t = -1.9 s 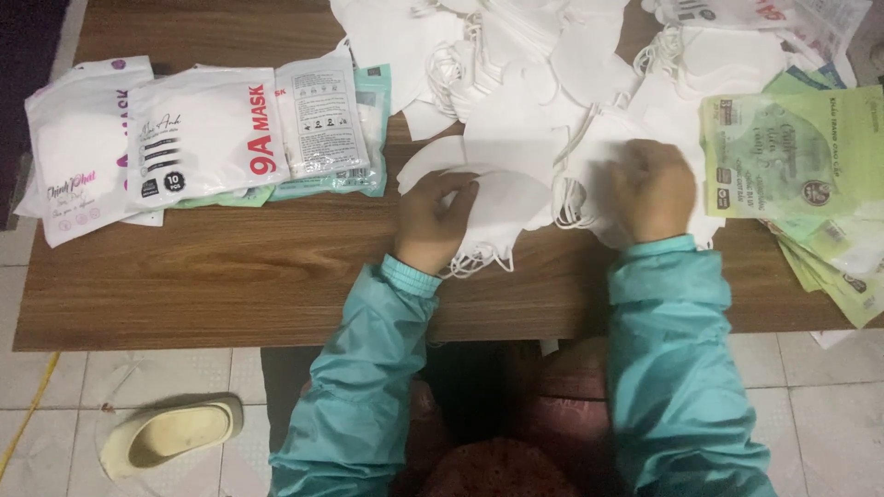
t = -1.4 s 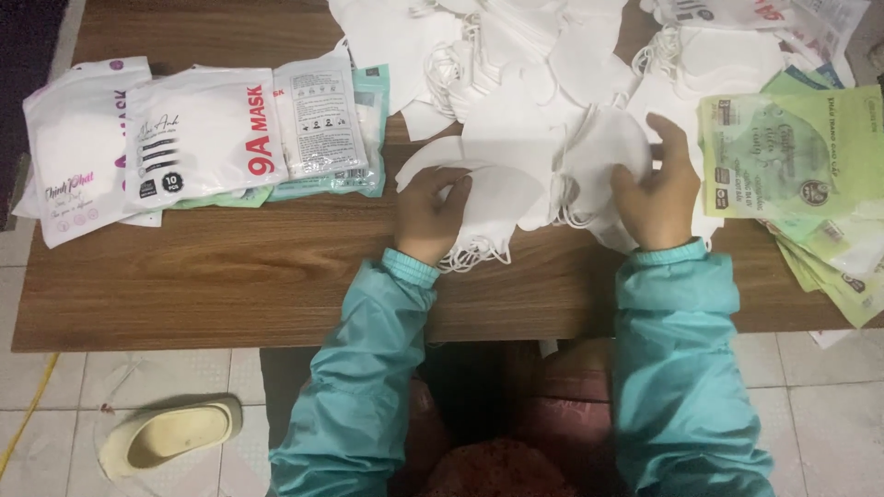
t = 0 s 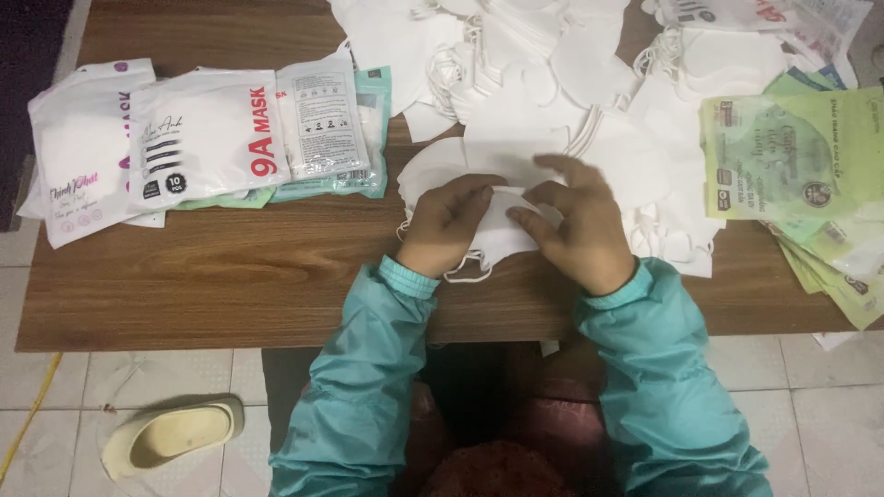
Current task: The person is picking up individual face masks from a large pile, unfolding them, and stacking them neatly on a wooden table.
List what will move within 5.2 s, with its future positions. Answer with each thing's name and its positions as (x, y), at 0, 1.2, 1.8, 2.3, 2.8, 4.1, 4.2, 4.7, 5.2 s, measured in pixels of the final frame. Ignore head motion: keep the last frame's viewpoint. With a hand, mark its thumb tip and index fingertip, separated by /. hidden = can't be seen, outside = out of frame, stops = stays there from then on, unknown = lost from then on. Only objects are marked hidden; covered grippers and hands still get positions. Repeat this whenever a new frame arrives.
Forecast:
stack of white face masks: (495, 225) (493, 212) (486, 207) (491, 212) (497, 225) (481, 201) (477, 195) (471, 193) (496, 225)
white face mask: hidden (617, 161) (595, 175) (523, 205) (511, 221) hidden hidden hidden hidden
white face mask: hidden hidden hidden hidden hidden (589, 157) (568, 165) (527, 197) (513, 232)
left hand: (485, 192)/(503, 180) (461, 183)/(480, 174) (465, 181)/(478, 166) (501, 190)/(499, 173) (493, 196)/(493, 185) (452, 181)/(471, 159) (448, 174)/(462, 150) (454, 171)/(464, 148) (495, 200)/(491, 187)
right hand: (515, 210)/(523, 200) (617, 185)/(667, 151) (622, 167)/(620, 138) (554, 182)/(550, 183) (528, 187)/(524, 193) (606, 167)/(602, 152) (591, 185)/(580, 147) (579, 175)/(576, 169) (524, 205)/(521, 192)

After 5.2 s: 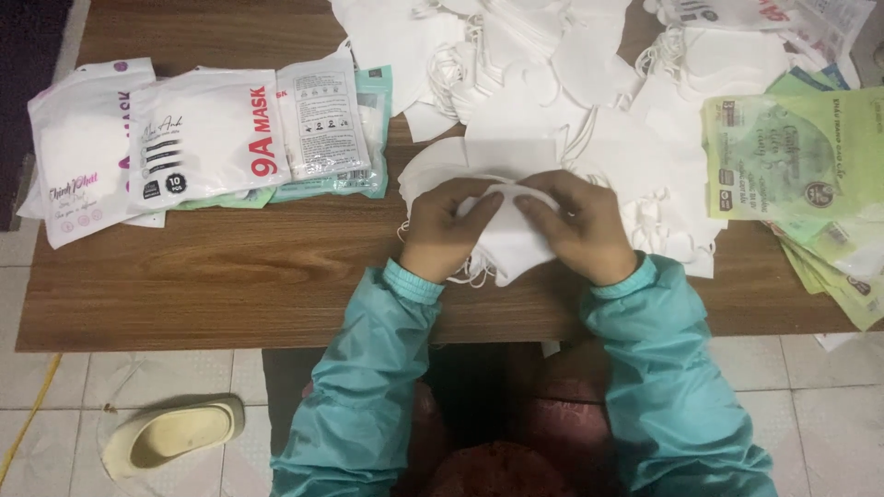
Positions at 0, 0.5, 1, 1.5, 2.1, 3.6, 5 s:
stack of white face masks: (497, 225) (488, 204) (491, 204) (488, 202) (494, 221) (498, 247) (486, 201)
white face mask: hidden (623, 162) (624, 160) (614, 164) (513, 221) (506, 247) hidden
left hand: (497, 200)/(492, 188) (462, 189)/(457, 140) (463, 186)/(476, 172) (461, 184)/(470, 167) (512, 191)/(508, 173) (502, 207)/(501, 200) (459, 171)/(460, 157)
right hand: (526, 205)/(522, 192) (638, 184)/(684, 149) (630, 186)/(687, 149) (656, 153)/(665, 132) (543, 182)/(527, 169) (511, 203)/(514, 196) (605, 195)/(587, 183)

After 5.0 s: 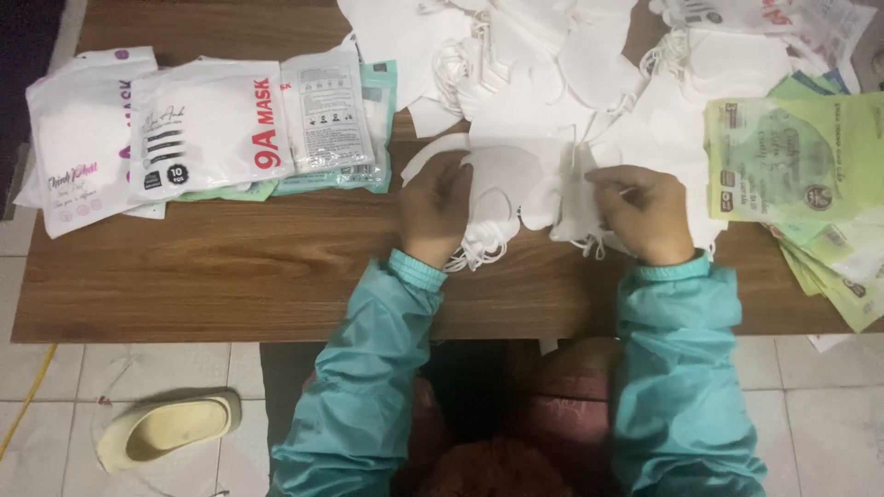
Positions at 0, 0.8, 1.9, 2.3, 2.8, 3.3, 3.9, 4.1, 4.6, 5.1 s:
stack of white face masks: (490, 197) (480, 204) (508, 220) (508, 228) (465, 167) (433, 154) (441, 153) (443, 156) (455, 159) (473, 167)
white face mask: (586, 193) (536, 224) (525, 238) (514, 231) hidden hidden hidden hidden hidden hidden
white face mask: hidden hidden hidden hidden (572, 206) (572, 206) (572, 206) (572, 206) (565, 208) (549, 205)
left hand: (464, 167)/(465, 153) (476, 175)/(473, 167) (482, 189)/(484, 178) (490, 193)/(496, 179) (425, 166)/(421, 129) (381, 149)/(376, 128) (394, 157)/(391, 129) (392, 151)/(388, 132) (405, 151)/(403, 133) (452, 169)/(465, 148)
right hand: (609, 193)/(592, 180) (552, 195)/(546, 179) (540, 198)/(540, 190) (529, 194)/(532, 188) (613, 181)/(614, 172) (577, 173)/(577, 155) (653, 134)/(726, 118) (638, 156)/(636, 159) (591, 191)/(592, 182) (585, 185)/(569, 164)

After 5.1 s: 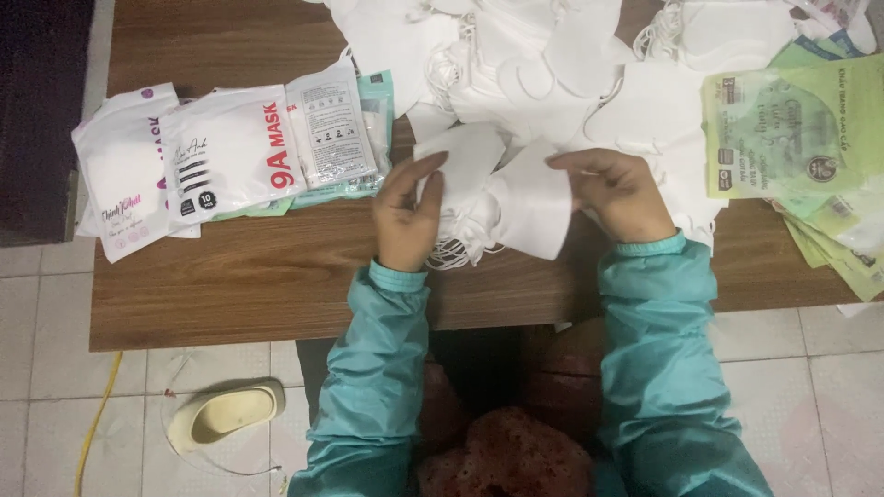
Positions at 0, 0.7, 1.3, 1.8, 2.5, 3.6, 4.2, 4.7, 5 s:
stack of white face masks: (456, 173) (475, 190) (387, 156) (380, 154) (377, 154) (462, 183) (461, 186) (463, 185) (471, 185)
white face mask: (532, 203) (496, 199) hidden hidden hidden hidden hidden hidden hidden
small bunch of white face masks: hidden hidden (471, 178) (541, 130) (578, 148) hidden hidden hidden hidden
white face mask: hidden hidden hidden hidden hidden (621, 129) (617, 130) (577, 131) (497, 175)
left hand: (438, 175)/(445, 156) (466, 184)/(455, 165) (345, 160)/(331, 150) (335, 163)/(320, 150) (336, 163)/(293, 143) (421, 168)/(383, 126) (425, 172)/(406, 136) (433, 171)/(432, 153) (432, 158)/(439, 151)
right hand: (573, 178)/(556, 158) (526, 176)/(526, 166) (467, 243)/(443, 194) (582, 169)/(571, 108) (474, 217)/(446, 183) (626, 144)/(680, 115) (651, 146)/(661, 137) (658, 119)/(651, 114) (557, 146)/(549, 140)

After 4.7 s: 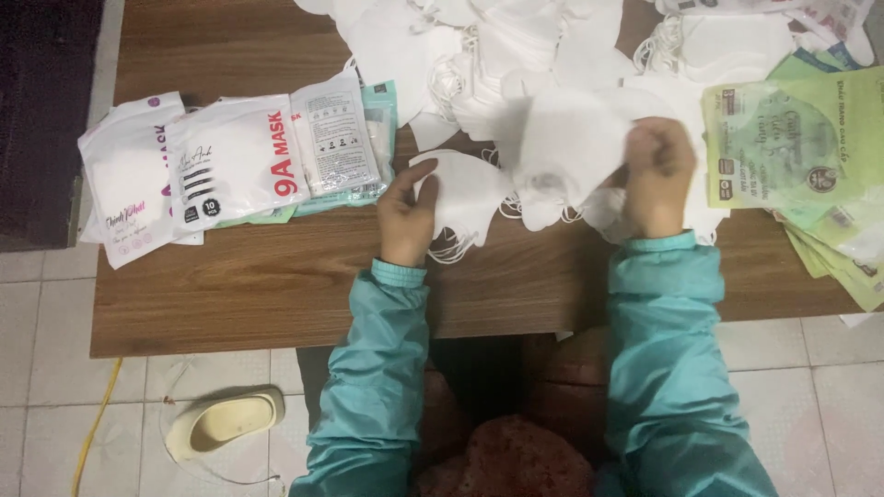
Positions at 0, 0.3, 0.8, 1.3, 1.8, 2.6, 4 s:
stack of white face masks: (463, 193) (470, 193) (474, 201) (482, 205) (485, 206) (482, 206) (493, 211)
white face mask: (573, 141) (495, 183) (478, 197) hidden hidden hidden hidden
white face mask: hidden hidden hidden (629, 137) (633, 142) (493, 194) (496, 206)
left hand: (433, 179)/(433, 162) (433, 166)/(440, 159) (435, 170)/(442, 169) (454, 174)/(460, 177) (461, 177)/(459, 171) (440, 169)/(452, 155) (449, 178)/(469, 182)
right hand: (651, 130)/(645, 125) (554, 156)/(547, 150) (516, 178)/(515, 172) (629, 160)/(666, 137) (650, 165)/(666, 157) (533, 175)/(537, 155) (514, 186)/(517, 168)

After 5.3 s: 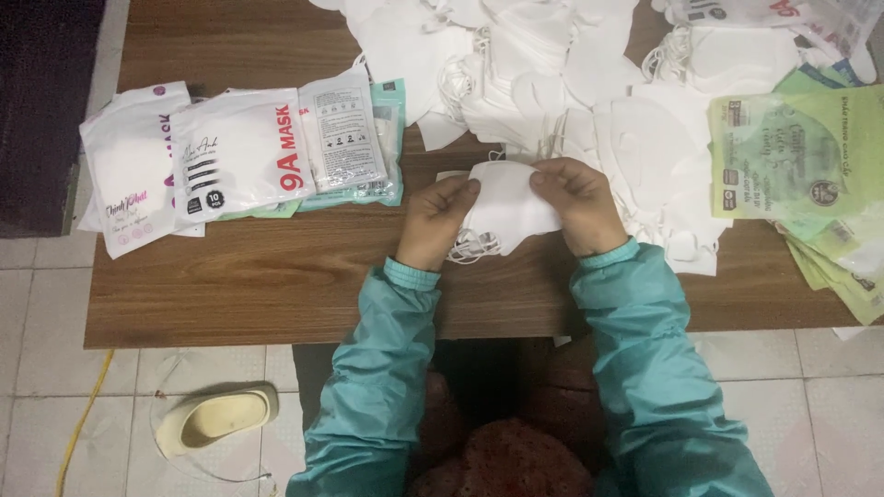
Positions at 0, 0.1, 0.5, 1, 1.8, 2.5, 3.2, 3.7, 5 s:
stack of white face masks: (504, 204) (504, 204) (480, 194) (388, 155) (443, 177) (476, 197) (439, 170) (440, 172) (463, 195)
small bunch of white face masks: hidden hidden hidden (471, 204) (554, 158) (554, 158) (538, 174) stops
white face mask: hidden hidden hidden hidden (637, 145) (499, 198) hidden hidden hidden
left hand: (471, 184)/(480, 183) (469, 183)/(479, 182) (466, 178)/(446, 161) (356, 150)/(352, 141) (406, 153)/(407, 143) (440, 159)/(450, 148) (405, 158)/(398, 142) (411, 160)/(409, 148) (442, 174)/(435, 157)
right hand: (534, 177)/(532, 169) (531, 179)/(530, 170) (524, 169)/(515, 158) (487, 216)/(507, 166) (617, 167)/(622, 156) (538, 176)/(537, 167) (554, 186)/(577, 150) (578, 167)/(587, 160) (552, 183)/(574, 153)

